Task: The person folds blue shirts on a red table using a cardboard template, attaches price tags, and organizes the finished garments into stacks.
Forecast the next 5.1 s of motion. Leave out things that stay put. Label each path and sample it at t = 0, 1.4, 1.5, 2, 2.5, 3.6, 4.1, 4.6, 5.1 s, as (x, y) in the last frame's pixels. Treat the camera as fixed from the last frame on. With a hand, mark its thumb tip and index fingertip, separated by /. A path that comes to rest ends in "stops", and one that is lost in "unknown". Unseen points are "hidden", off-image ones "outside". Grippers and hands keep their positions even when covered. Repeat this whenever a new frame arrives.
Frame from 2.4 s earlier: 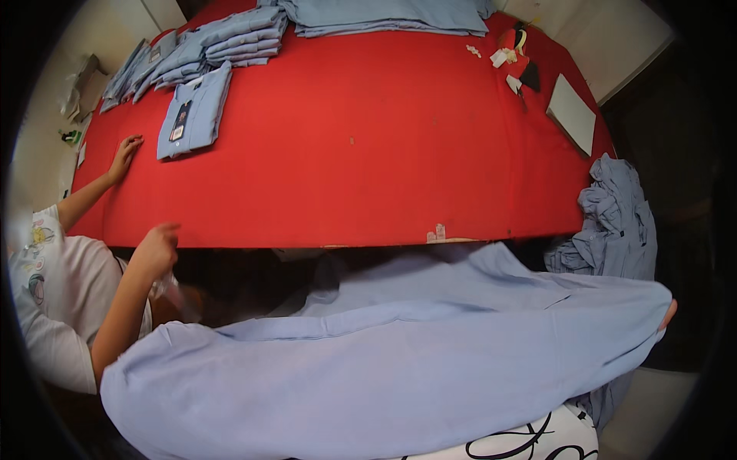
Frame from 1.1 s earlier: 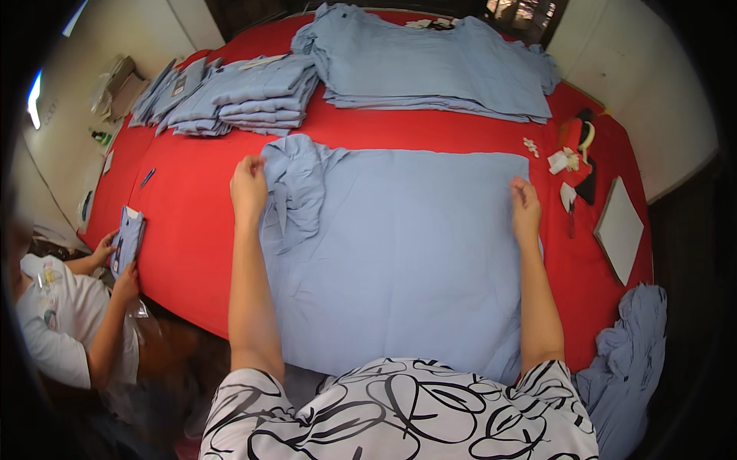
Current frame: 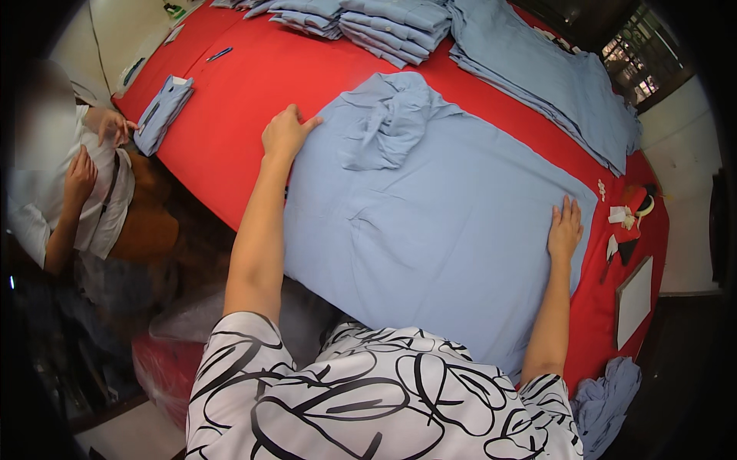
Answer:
light blue long-sleeved shirt: (432, 224) (393, 207) (398, 202) (424, 225) (433, 224) (440, 227) (440, 227) (433, 223) (422, 210)
beige cardboard sheet: (634, 301) (634, 301) (634, 301) (634, 301) (634, 301) (634, 301) (635, 303) (631, 297) (654, 304)
left hand: (314, 118)/(291, 119) (234, 206)/(227, 204) (241, 200)/(230, 186) (355, 127)/(354, 105) (344, 120)/(336, 92) (302, 200)/(297, 175) (397, 137)/(387, 105) (400, 59)/(386, 48) (341, 119)/(327, 97)
right hand: (555, 210)/(567, 199) (328, 131)/(325, 107) (328, 120)/(327, 98) (546, 250)/(565, 244) (525, 282)/(545, 274) unknown

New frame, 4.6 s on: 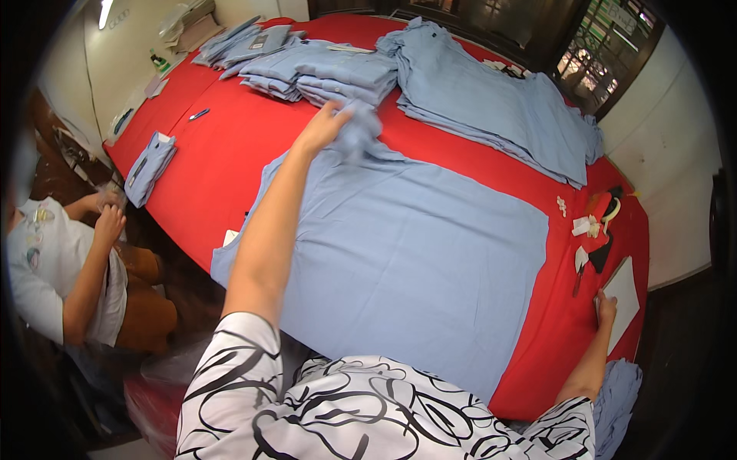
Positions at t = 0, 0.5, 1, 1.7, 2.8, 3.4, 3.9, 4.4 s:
light blue long-sleeved shirt: (397, 264) (385, 253) (348, 310) (368, 265) (368, 265) (368, 265) (387, 253) (314, 249)
beige cardboard sheet: (620, 301) (642, 302) (359, 221) (277, 222) (251, 233) (230, 225) stops
left hand: (347, 118)/(338, 107) (306, 176)/(293, 156) (285, 159)/(279, 158) (251, 183)/(242, 187) unknown
right hand: (601, 287)/(613, 294) (652, 305)/(654, 300) (488, 233)/(481, 220) (358, 196)/(355, 192) (346, 210)/(343, 198) (364, 185)/(364, 173) (396, 151)/(405, 135) (328, 180)/(321, 160)

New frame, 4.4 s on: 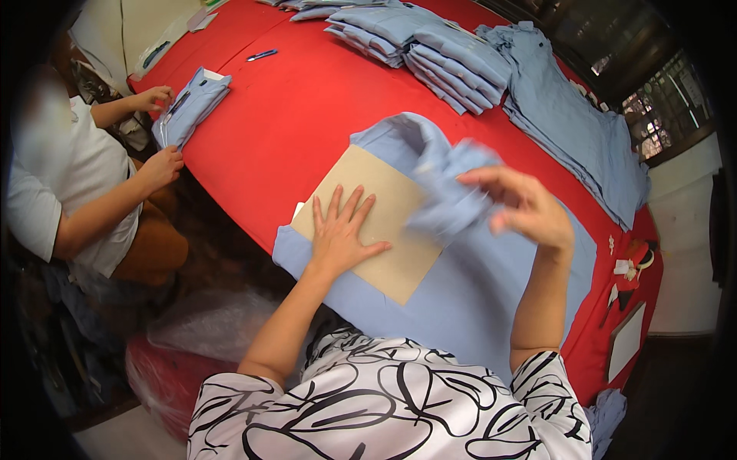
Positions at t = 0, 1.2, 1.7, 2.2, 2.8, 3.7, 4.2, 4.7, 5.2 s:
light blue long-sleeved shirt: (466, 270) (460, 294) (457, 307) (444, 296) (432, 289) (428, 280) stops
left hand: (384, 244)/(374, 199) (368, 236)/(375, 231) (357, 220)/(359, 217) (345, 215)/(355, 209) (351, 233)/(362, 208) (348, 230)/(359, 212) (347, 230)/(361, 214) stops
right hand: (485, 193)/(473, 163) (593, 284)/(595, 276) (552, 376)/(556, 371) (558, 308)/(576, 310) (469, 262)/(469, 244) (400, 160)/(402, 158) (389, 156)/(395, 157) (392, 160)/(400, 162) (399, 173)/(406, 157)

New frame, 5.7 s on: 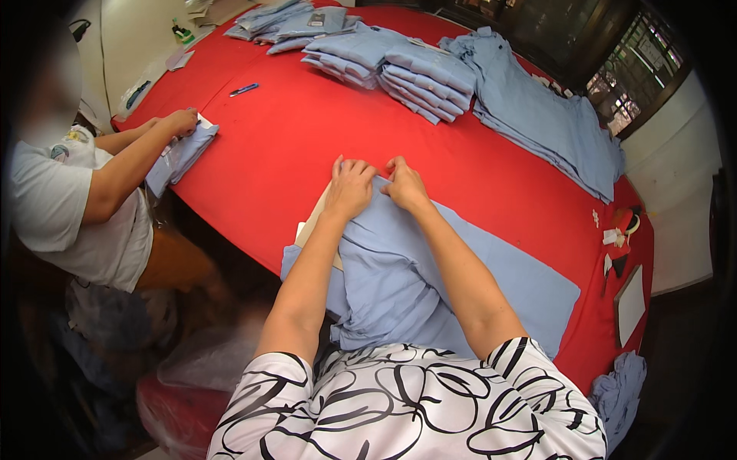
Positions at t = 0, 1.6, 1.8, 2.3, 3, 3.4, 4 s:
light blue long-sleeved shirt: (424, 274) (441, 296) (448, 290) (445, 288) (438, 292) (438, 291) (441, 264)
left hand: (369, 178)/(376, 169) (344, 233)/(344, 225) (338, 231)/(344, 225) (339, 241)/(337, 228) (340, 241)/(335, 229) (339, 231)/(338, 227) (346, 213)/(334, 211)
right hand: (385, 189)/(392, 168) (369, 381)/(364, 375) (469, 333)/(463, 323) (491, 290)/(492, 280) (429, 392)/(427, 375) (365, 355)/(365, 344) (487, 246)/(456, 235)

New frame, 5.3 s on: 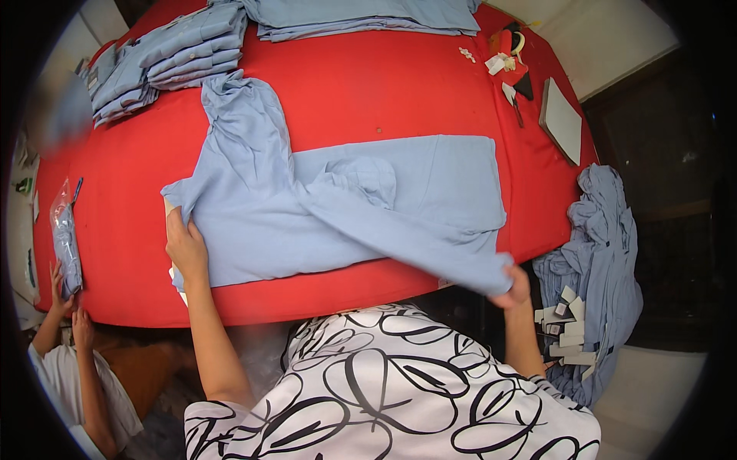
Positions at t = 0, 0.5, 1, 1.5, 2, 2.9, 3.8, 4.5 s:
light blue long-sleeved shirt: (340, 213) (339, 205) (319, 206) (307, 188) (279, 193) (279, 193) (277, 189) (314, 206)
left hand: (186, 218)/(178, 207) (186, 213)/(180, 206) (187, 209)/(178, 197) (202, 191)/(195, 189) (203, 187)/(192, 188) (207, 182)/(195, 179) (202, 212)/(191, 197) (186, 224)/(189, 211)
right hand: (508, 268)/(489, 253) (499, 170)/(489, 164) (479, 164)/(482, 141) (474, 116)/(477, 113) (475, 111)/(477, 108) (476, 115)/(480, 111) (231, 71)/(220, 62) (370, 201)/(360, 200)

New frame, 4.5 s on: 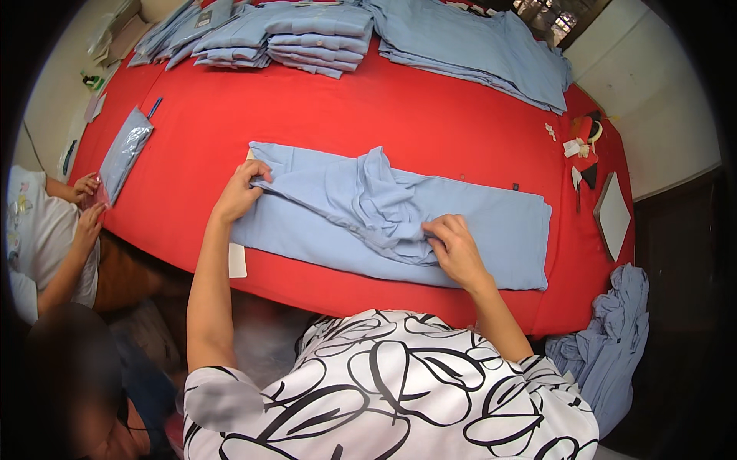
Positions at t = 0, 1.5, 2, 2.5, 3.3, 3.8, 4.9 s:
light blue long-sleeved shirt: (386, 224) (372, 217) (369, 219) (365, 220) (369, 219) (368, 219) (332, 215)
left hand: (257, 192)/(265, 182) (401, 265)/(404, 246) (422, 259)/(438, 243) (401, 251)/(425, 229) (477, 228)/(483, 231) (483, 229)/(486, 223) (413, 203)/(425, 169)
right hand: (439, 238)/(432, 234) (409, 273)/(411, 250) (484, 251)/(491, 247) (483, 263)/(487, 254) (481, 263)/(486, 266) (465, 260)/(462, 253) (398, 253)/(407, 234)

